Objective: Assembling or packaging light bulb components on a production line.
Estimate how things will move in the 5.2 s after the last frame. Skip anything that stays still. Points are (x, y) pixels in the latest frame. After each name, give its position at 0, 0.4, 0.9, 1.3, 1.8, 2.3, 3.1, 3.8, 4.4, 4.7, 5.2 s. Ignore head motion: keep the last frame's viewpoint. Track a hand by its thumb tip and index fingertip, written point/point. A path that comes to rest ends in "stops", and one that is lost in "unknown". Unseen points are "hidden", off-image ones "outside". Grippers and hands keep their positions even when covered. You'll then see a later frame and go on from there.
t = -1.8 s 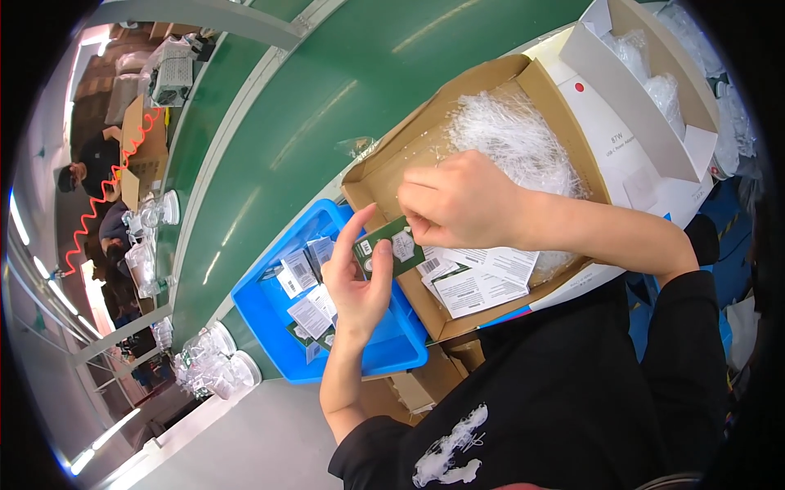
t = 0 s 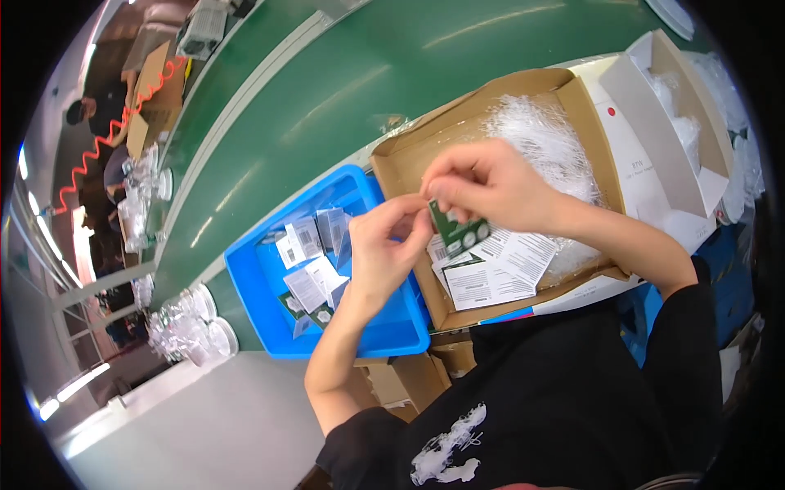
green and white folded hang tag: (459, 225) (444, 201) (433, 244) (420, 207) (451, 223) (445, 217) (453, 206) (436, 213) (445, 224) (447, 223) (445, 234)
thin clear plastic tag fastener: (426, 198) (416, 190) (389, 199) (367, 206) (416, 199) (415, 204) (419, 213) (418, 209) (420, 210) hidden hidden
left hand: (422, 212)/(425, 206) (421, 210)/(422, 203) (389, 229)/(393, 223) (349, 202)/(362, 198) (406, 211)/(410, 199) (403, 214)/(396, 198) (413, 217)/(412, 211) (408, 216)/(393, 198) (414, 217)/(396, 194) (415, 219)/(396, 195) (409, 219)/(389, 193)
right hand: (431, 204)/(427, 203) (434, 179)/(415, 177) (434, 206)/(415, 199) (432, 211)/(432, 203) (431, 194)/(429, 189) (431, 208)/(428, 197) (433, 217)/(435, 206) (435, 209)/(435, 197) (434, 220)/(435, 208) (434, 228)/(434, 216) (430, 229)/(425, 215)

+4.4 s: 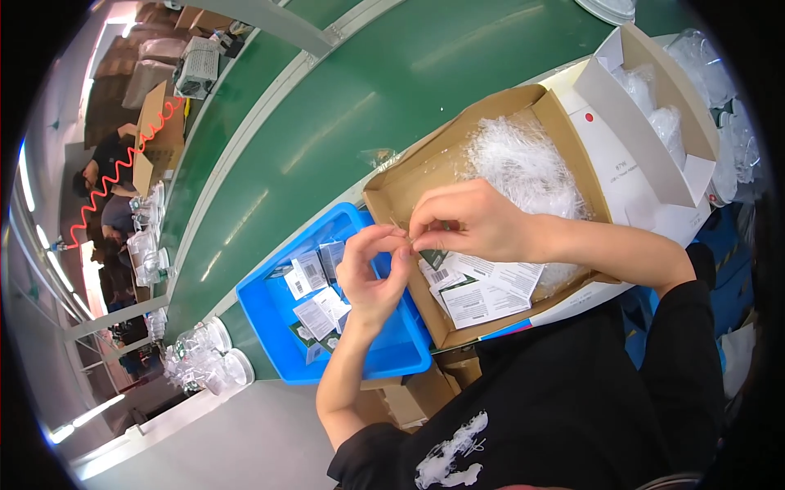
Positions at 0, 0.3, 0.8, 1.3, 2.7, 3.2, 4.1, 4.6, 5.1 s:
left hand: (405, 246)/(385, 227) (406, 248)/(385, 228) (400, 249)/(379, 227) (390, 247)/(369, 223) (393, 237)/(383, 223) (428, 221)/(404, 198) (426, 251)/(366, 204) (401, 226)/(380, 187) (407, 240)/(399, 222)
right hand: (421, 249)/(422, 238) (423, 257)/(421, 245) (418, 258)/(412, 245) (408, 245)/(411, 238) (406, 240)/(412, 232) (395, 240)/(404, 220) (402, 220)/(408, 219) (405, 208)/(407, 207) (416, 213)/(422, 209)

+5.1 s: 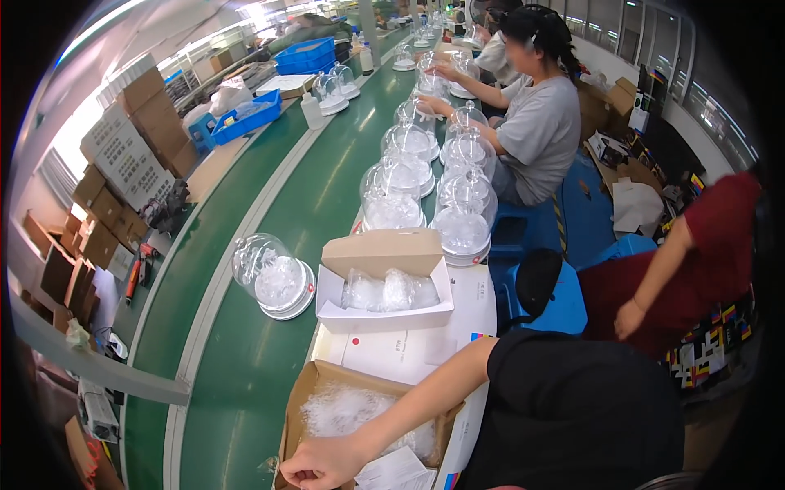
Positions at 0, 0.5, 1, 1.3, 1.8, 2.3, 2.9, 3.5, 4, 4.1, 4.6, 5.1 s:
green and white folded hang tag: hidden outside (336, 487) (334, 488) (331, 487) (324, 487) (258, 425) (213, 330) (215, 349) (219, 347) (209, 355) (202, 359)
clear dome lamp with white base: (273, 277) (273, 277) (273, 277) (273, 277) (273, 277) (273, 277) (273, 277) (273, 277) (273, 277) (273, 277) (246, 349) (240, 361)
thin clear plastic tag fastener: hidden hidden (326, 469) (323, 469) (316, 466) (302, 473) (229, 406) (207, 302) (205, 316) (205, 315) hidden hidden
left hand: outside outside/(321, 482) (341, 485)/(327, 478) (340, 485)/(326, 478) (333, 484)/(308, 476) (323, 486)/(298, 474) (234, 415)/(230, 406) (206, 311)/(203, 309) (205, 320)/(200, 316) (205, 323)/(199, 317) (195, 332)/(195, 330) (203, 340)/(195, 335)
right hand: (305, 485)/(307, 481) (312, 472)/(311, 471) (319, 460)/(319, 461) (317, 459)/(316, 460) (314, 455)/(315, 458) (306, 467)/(306, 464) (231, 397)/(231, 388) (214, 301)/(220, 296) (209, 312)/(218, 309) (209, 315)/(219, 312) (207, 327)/(217, 324) (197, 337)/(209, 335)

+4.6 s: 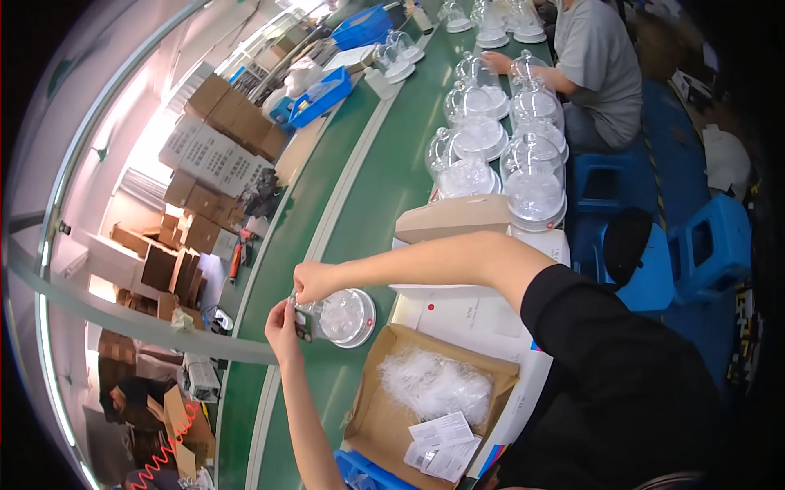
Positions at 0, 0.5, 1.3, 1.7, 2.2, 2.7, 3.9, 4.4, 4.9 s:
green and white folded hang tag: (302, 323) (296, 327) (292, 322) (278, 338) hidden hidden hidden hidden hidden
clear dome lamp with white base: (337, 315) (333, 328) (334, 326) (307, 323) hidden hidden (236, 351) stops
left hand: (289, 305)/(291, 302) (296, 311)/(289, 307) (291, 320)/(283, 312) (259, 310)/(265, 309) (232, 293)/(233, 295) unknown
right hand: (300, 300)/(309, 296) (292, 309)/(303, 306) (299, 317)/(309, 309) (534, 395)/(530, 388) (630, 373)/(632, 370) (632, 366)/(634, 363) (499, 402)/(492, 398) (443, 378)/(440, 375) (432, 380)/(431, 375)

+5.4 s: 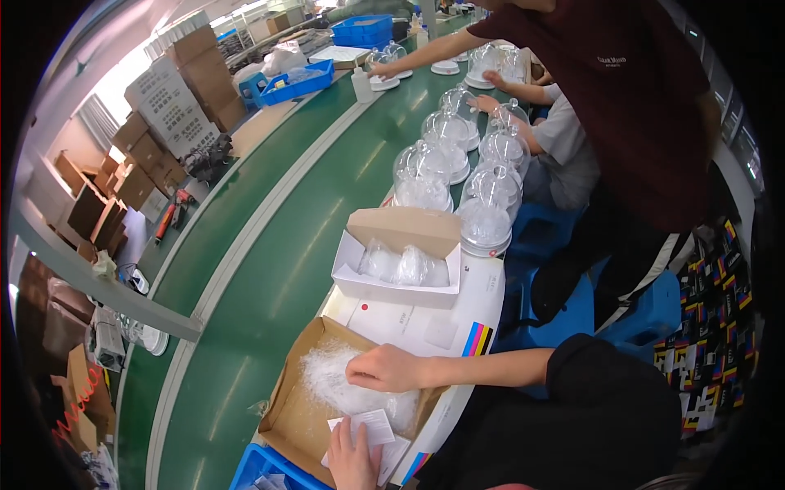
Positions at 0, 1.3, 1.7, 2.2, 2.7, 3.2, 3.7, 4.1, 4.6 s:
green and white folded hang tag: (365, 429) (313, 451) (322, 442) (324, 448) (346, 449) (347, 448) (347, 449) (348, 450) (326, 436)
left hand: (372, 449)/(359, 427) (316, 452)/(307, 449) (318, 443)/(305, 434) (332, 447)/(320, 442) (345, 444)/(337, 438) (344, 443)/(338, 435) (345, 443)/(338, 437) (348, 443)/(339, 440) (336, 448)/(328, 448)
right hand: (354, 381)/(360, 379) (355, 381)/(374, 378) (362, 358)/(376, 362) (360, 405)/(354, 402) (348, 429)/(343, 426) (354, 430)/(347, 429) (354, 431)/(348, 429) (354, 433)/(347, 428) (355, 440)/(350, 436)

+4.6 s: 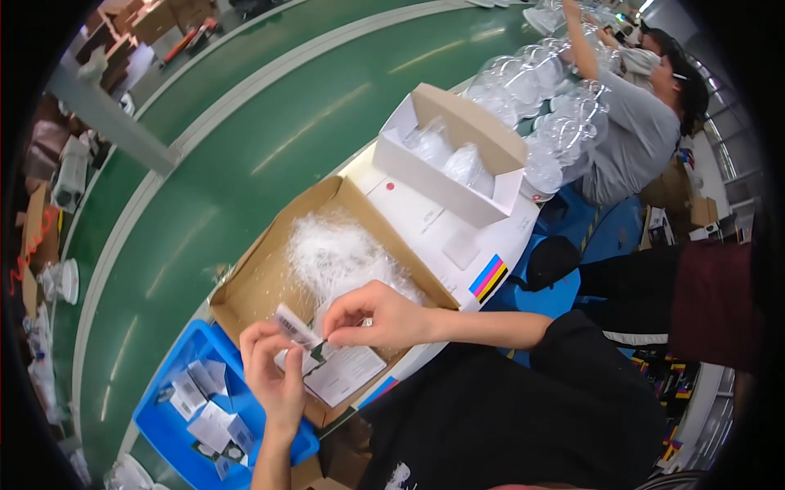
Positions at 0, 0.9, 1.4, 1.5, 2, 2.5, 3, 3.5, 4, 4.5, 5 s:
green and white folded hang tag: (297, 328) (341, 358) (331, 358) (334, 357) (334, 359) (336, 351) (342, 352) (293, 388) (244, 421) (222, 427) (222, 427)
thin clear plastic tag fastener: (321, 342) (333, 342) (332, 342) (334, 341) (335, 345) (333, 344) (287, 373) (244, 399) (207, 420) hidden hidden
left hand: (304, 347)/(296, 344) (328, 352)/(325, 337) (329, 348)/(325, 341) (330, 348)/(326, 340) (334, 350)/(330, 346) (330, 346)/(327, 343) (322, 345)/(322, 347) (329, 352)/(325, 355) (198, 414)/(201, 425) (282, 382)/(261, 356) (329, 370)/(320, 347)
right hand: (336, 344)/(330, 337) (342, 332)/(333, 327) (343, 347)/(333, 337) (343, 346)/(333, 338) (343, 345)/(334, 339) (343, 345)/(340, 336) (336, 346)/(332, 340) (334, 355)/(330, 351) (380, 321)/(378, 315) (379, 309)/(379, 301) (378, 302)/(378, 296)

